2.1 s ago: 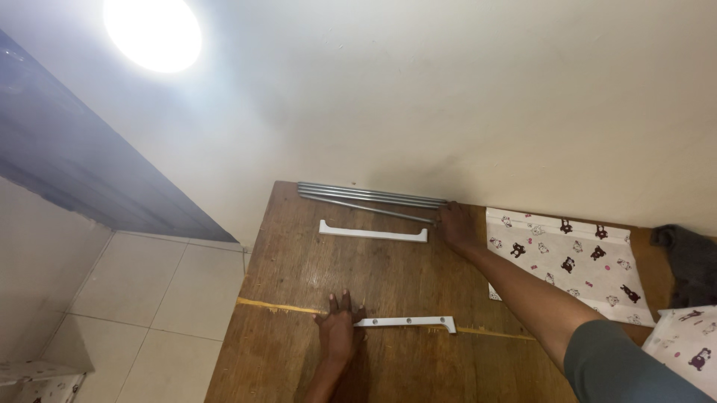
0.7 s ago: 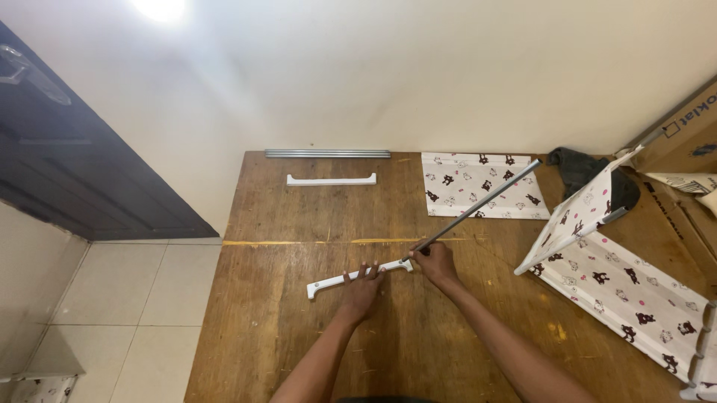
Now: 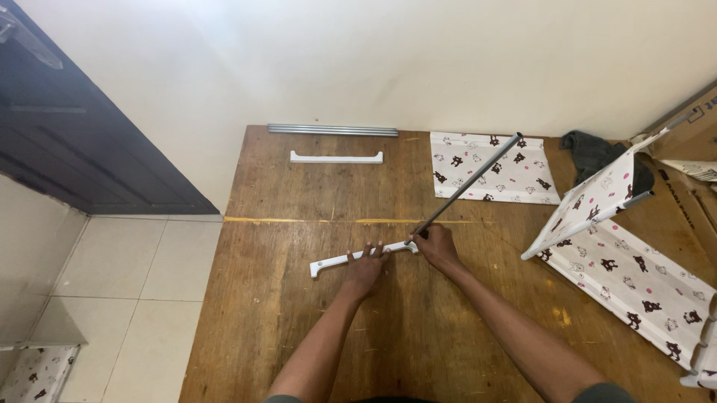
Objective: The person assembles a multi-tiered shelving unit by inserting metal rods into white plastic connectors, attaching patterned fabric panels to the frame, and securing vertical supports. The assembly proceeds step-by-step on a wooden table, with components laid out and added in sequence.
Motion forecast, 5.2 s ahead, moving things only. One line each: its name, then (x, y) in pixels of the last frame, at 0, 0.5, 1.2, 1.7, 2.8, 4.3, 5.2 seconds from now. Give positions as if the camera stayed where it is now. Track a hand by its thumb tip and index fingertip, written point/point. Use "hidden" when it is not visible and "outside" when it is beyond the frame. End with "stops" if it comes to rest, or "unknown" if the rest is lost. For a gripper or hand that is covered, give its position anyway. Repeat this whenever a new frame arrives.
white plastic connector bar: (363, 255) (359, 257) (359, 257) (367, 244) (372, 230) (369, 229) (366, 236)
gray metal rod: (464, 187) (442, 191) (439, 197) (448, 182) (438, 156) stops
gray metal rod: (333, 133) (333, 133) (333, 133) (333, 133) (325, 131) (307, 185) (451, 194)
left hand: (384, 273)/(387, 250) (430, 226)/(427, 201) (442, 206)/(444, 207) (353, 249)/(361, 235) (341, 240)/(342, 232) (339, 237)/(343, 235) (339, 253)/(341, 247)
right hand: (411, 235)/(413, 234) (411, 237)/(415, 242) (410, 240)/(415, 244) (412, 228)/(414, 229) (359, 138)/(361, 133) (360, 218)/(368, 221) (394, 218)/(397, 221)

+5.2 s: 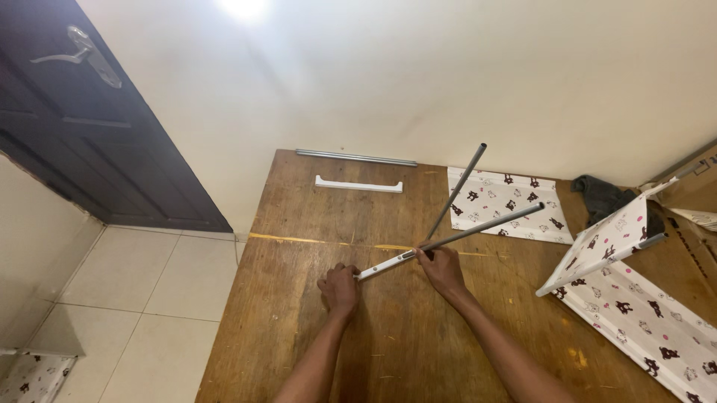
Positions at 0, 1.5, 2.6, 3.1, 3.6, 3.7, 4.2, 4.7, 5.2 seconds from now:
white plastic connector bar: (384, 265) (351, 285) (390, 235) (391, 231) (397, 227) (397, 228) (399, 230) (391, 246) (390, 255)
gray metal rod: (475, 229) (428, 208) (447, 175) stops
gray metal rod: (356, 159) (356, 159) (356, 159) (356, 159) (348, 157) (349, 163) (346, 163) (382, 197) (442, 217)
left hand: (357, 281)/(359, 275) (428, 219)/(429, 210) (366, 253)/(364, 248) (370, 246)/(370, 244) (368, 249)/(367, 246) (369, 251)/(367, 247) (369, 251)/(368, 247) (362, 262)/(363, 260) (362, 275)/(359, 271)
right hand: (416, 249)/(417, 253) (406, 251)/(411, 252) (416, 213)/(420, 218) (380, 208)/(381, 219) (371, 178)/(373, 165) (374, 177)/(374, 167) (370, 169)/(369, 164) (383, 231)/(381, 243) (398, 244)/(399, 248)

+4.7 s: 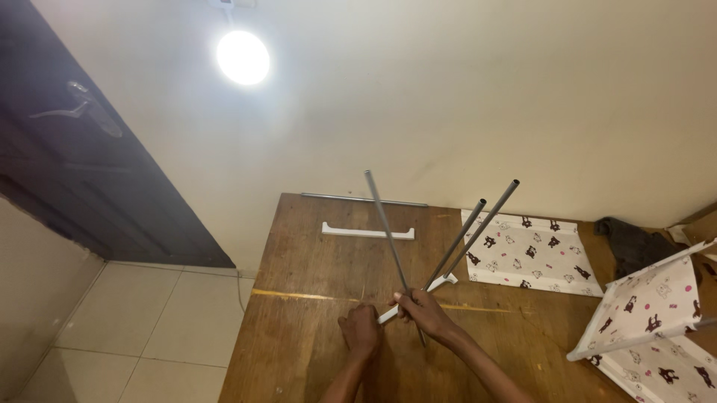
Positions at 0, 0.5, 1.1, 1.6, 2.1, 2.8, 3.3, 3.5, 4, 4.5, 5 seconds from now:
white plastic connector bar: (406, 306) (404, 316) (407, 317) (407, 317) (405, 319) (405, 319) (416, 276) (421, 271) (414, 273) (410, 273) (418, 274)
gray metal rod: (397, 257) (462, 281) (442, 278) (435, 269) (425, 271) (430, 258) (439, 230) (415, 253) stops
gray metal rod: (364, 199) (364, 199) (364, 199) (364, 199) (364, 199) (364, 199) (364, 199) (364, 199) (364, 199) (362, 214) (348, 212)
left hand: (374, 323)/(375, 320) (374, 339)/(371, 334) (376, 340)/(372, 336) (374, 338)/(373, 335) (427, 285)/(428, 279) (390, 305)/(385, 287) (380, 301)/(378, 288) (381, 297)/(379, 287) (381, 294)/(378, 285) (382, 295)/(377, 285) (381, 302)/(378, 292)
right hand: (398, 293)/(395, 306) (414, 311)/(415, 314) (405, 315)/(410, 318) (401, 311)/(407, 313) (407, 311)/(408, 307) (403, 297)/(408, 299) (408, 264)/(415, 271) (409, 268)/(421, 270) (374, 218)/(380, 211) (376, 214)/(387, 210) (365, 221)/(365, 220)

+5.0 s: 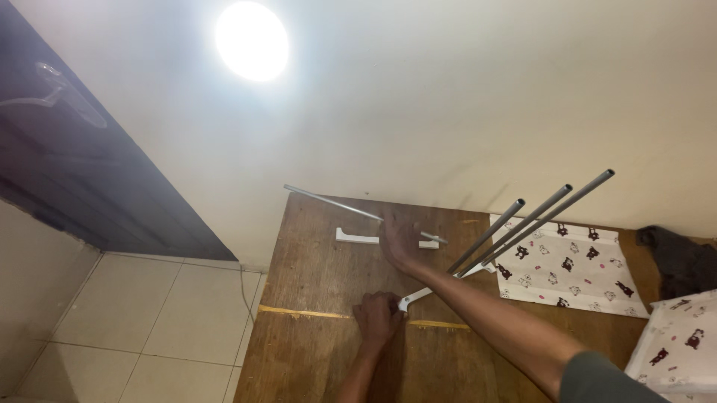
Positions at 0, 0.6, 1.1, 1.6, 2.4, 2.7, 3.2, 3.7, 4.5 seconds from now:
white plastic connector bar: (441, 283) (426, 309) (428, 312) (430, 316) (427, 319) (432, 354) (432, 354) (432, 354) (347, 313)
gray metal rod: (547, 218) (547, 218) (547, 218) (547, 218) (547, 218) (547, 218) (547, 218) (547, 218) (433, 236)
gray metal rod: (515, 231) (515, 231) (515, 231) (515, 231) (515, 231) (515, 231) (515, 231) (515, 231) (443, 269)
gray metal rod: (478, 243) (478, 243) (478, 243) (478, 243) (478, 243) (478, 243) (478, 243) (478, 243) (448, 285)
gray metal rod: (365, 214) (452, 260) (434, 297) (417, 292) (403, 284) (409, 300) (417, 306) (414, 312) (464, 339)
left hand: (401, 313)/(397, 302) (394, 346)/(389, 335) (395, 355)/(386, 343) (396, 359)/(387, 345) (396, 360)/(391, 346) (410, 323)/(407, 300) (413, 335)/(413, 325) (409, 342)/(407, 329) (345, 333)/(352, 329)
right hand: (384, 223)/(384, 222) (398, 288)/(415, 302) (404, 332)/(411, 329) (400, 333)/(406, 331) (393, 329)/(405, 332) (393, 340)/(399, 330) (397, 340)/(394, 326) (394, 340)/(398, 332) (404, 380)/(394, 369)

